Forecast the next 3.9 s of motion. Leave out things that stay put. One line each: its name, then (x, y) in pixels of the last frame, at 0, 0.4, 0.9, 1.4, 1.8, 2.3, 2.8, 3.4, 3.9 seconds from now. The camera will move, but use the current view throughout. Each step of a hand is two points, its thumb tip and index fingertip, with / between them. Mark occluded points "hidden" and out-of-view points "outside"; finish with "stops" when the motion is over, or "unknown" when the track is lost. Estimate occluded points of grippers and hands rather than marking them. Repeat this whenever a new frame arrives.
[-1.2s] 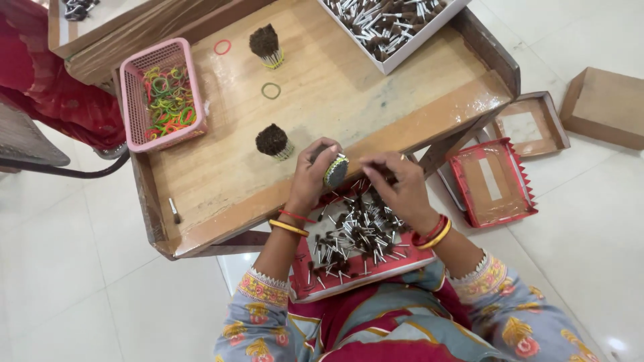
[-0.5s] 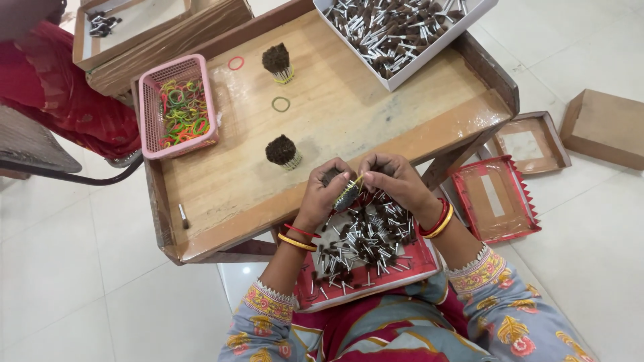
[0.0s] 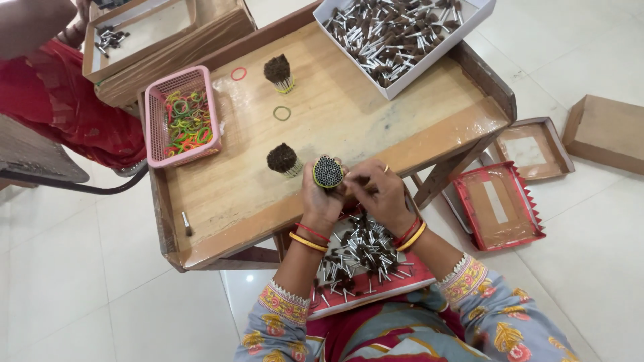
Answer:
banded bundle of brush heads: (327, 173) (329, 173) (342, 156) (322, 149) stops
red cardboard tray: (364, 256) (364, 256) (364, 256) (364, 256) (344, 252) (337, 245) stops
pile of loose brush heads: (362, 249) (362, 249) (362, 249) (362, 249) (338, 257) (352, 253) (353, 262) (340, 259) (344, 264)
left hand: (312, 158)/(326, 158) (315, 160)/(331, 161) (343, 142)/(338, 140) (316, 243)/(313, 235) (277, 275)/(270, 261) (348, 256)/(332, 222) (349, 263)/(347, 248) (326, 238)/(343, 234) (352, 257)/(342, 231)
right hand: (347, 180)/(353, 174) (346, 188)/(345, 183) (343, 243)/(343, 236) (374, 274)/(372, 265) (411, 239)/(405, 213) (348, 237)/(340, 210) (368, 263)/(353, 241) (344, 269)/(340, 223) (346, 259)/(328, 235)

